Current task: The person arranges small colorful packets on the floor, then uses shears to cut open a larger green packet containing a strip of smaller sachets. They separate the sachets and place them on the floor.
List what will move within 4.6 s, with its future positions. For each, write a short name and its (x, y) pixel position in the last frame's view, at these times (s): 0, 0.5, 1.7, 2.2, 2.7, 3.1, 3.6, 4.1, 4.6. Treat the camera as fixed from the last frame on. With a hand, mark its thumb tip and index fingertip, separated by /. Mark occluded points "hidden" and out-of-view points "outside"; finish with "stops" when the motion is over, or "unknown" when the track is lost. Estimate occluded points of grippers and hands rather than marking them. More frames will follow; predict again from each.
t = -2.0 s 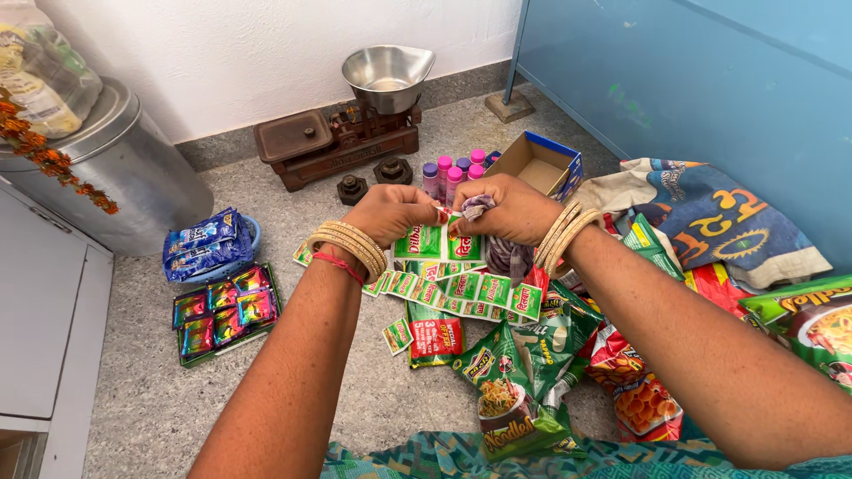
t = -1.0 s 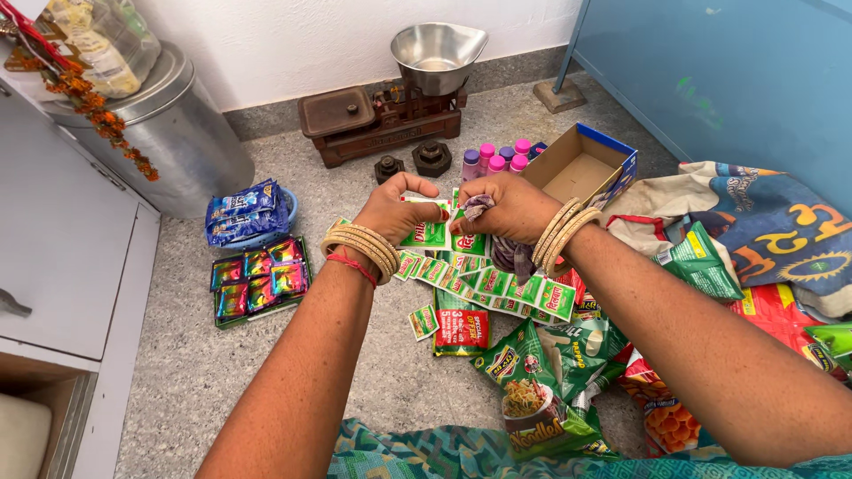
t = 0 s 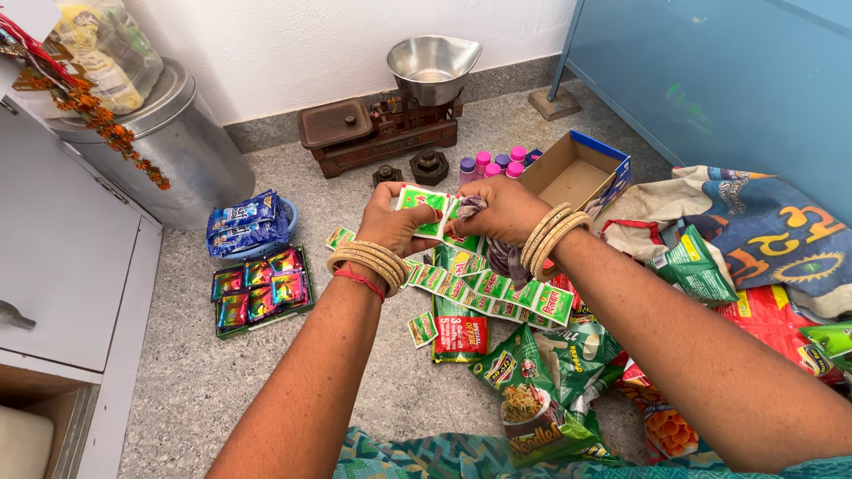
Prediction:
strip of green sachets: (463, 233) (462, 227) (458, 246) (468, 250) (471, 248) (475, 248) (470, 218) (479, 225) (481, 231)
purple cloth: (505, 250) (504, 248) (509, 262) (516, 259) (521, 252) (524, 251) (509, 231) (521, 235) (529, 242)
single green sachet: (422, 210) (407, 209) (406, 320) stops
left hand: (436, 215)/(413, 191) (426, 207)/(399, 185) (440, 230)/(434, 238) (418, 213)/(416, 221) (447, 219)/(440, 217) (447, 217)/(443, 223) (443, 180)/(448, 186) (453, 194)/(453, 197) (455, 204)/(450, 203)
right hand: (451, 235)/(448, 221) (454, 225)/(455, 217) (458, 246)/(457, 229) (463, 236)/(463, 230) (465, 231)/(463, 226) (466, 228)/(463, 225) (465, 190)/(468, 194) (471, 195)/(470, 197) (473, 220)/(472, 213)

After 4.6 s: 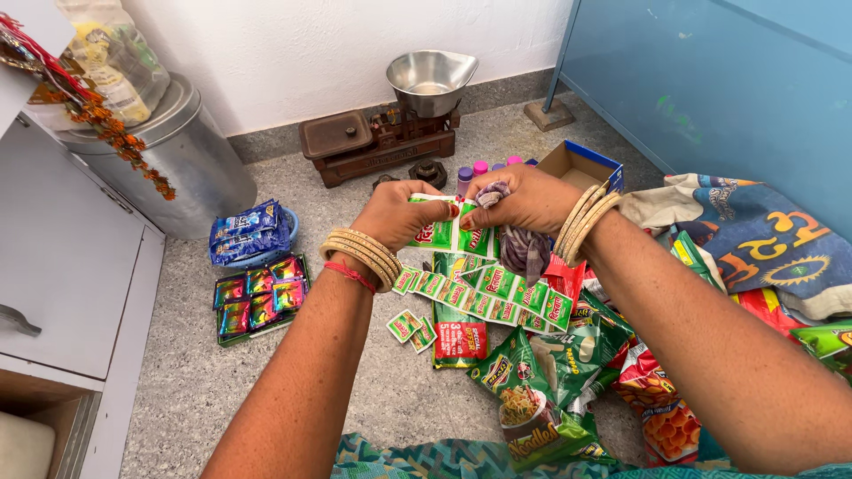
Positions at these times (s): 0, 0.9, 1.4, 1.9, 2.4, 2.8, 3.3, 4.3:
strip of green sachets: (475, 236) (468, 216) (464, 211) (467, 203) (471, 203) (478, 207) (461, 222) (464, 218)
purple cloth: (522, 246) (513, 240) (501, 234) (510, 236) (513, 239) (518, 240) (494, 255) (517, 269)
single green sachet: (434, 226) (429, 193) (422, 186) (425, 184) (415, 185) (403, 192) (409, 233) (419, 312)
left hand: (450, 210)/(445, 209) (446, 198)/(442, 184) (438, 189)/(435, 179) (441, 186)/(434, 173) (434, 183)/(425, 171) (419, 193)/(406, 178) (444, 213)/(436, 209) (440, 209)/(437, 211)
right hand: (467, 225)/(466, 218) (461, 214)/(458, 205) (457, 204)/(463, 200) (457, 210)/(455, 196) (465, 207)/(463, 197) (472, 203)/(467, 195) (460, 213)/(462, 215) (490, 237)/(489, 230)

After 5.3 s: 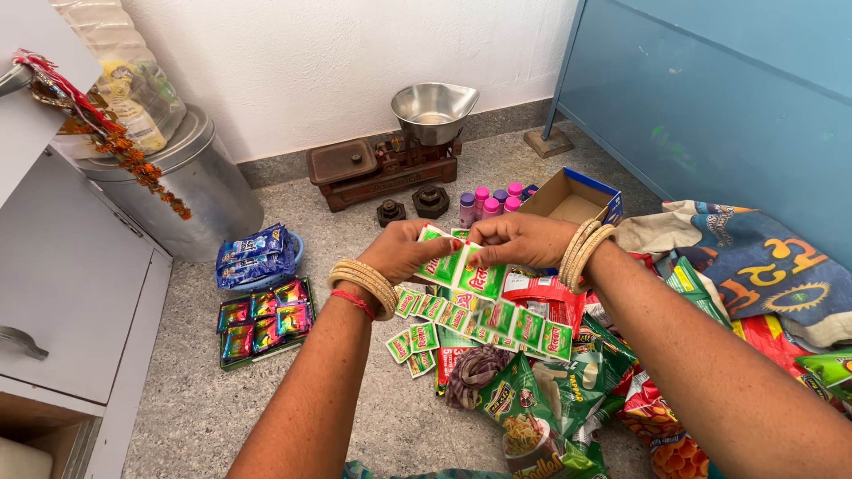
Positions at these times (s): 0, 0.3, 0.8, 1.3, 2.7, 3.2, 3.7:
strip of green sachets: (461, 266) (457, 262) (455, 260) (454, 247) (450, 242) (458, 255) (448, 253)
left hand: (453, 246)/(451, 249) (452, 239)/(448, 242) (449, 233)/(449, 235) (442, 222)/(443, 222) (442, 225)/(442, 223) (450, 250)/(451, 244) (440, 250)/(442, 246)
right hand: (474, 261)/(474, 265) (470, 249)/(469, 256) (466, 244)/(467, 250) (463, 226)/(465, 236) (461, 245)/(447, 237) (470, 265)/(455, 257) (457, 261)/(450, 253)

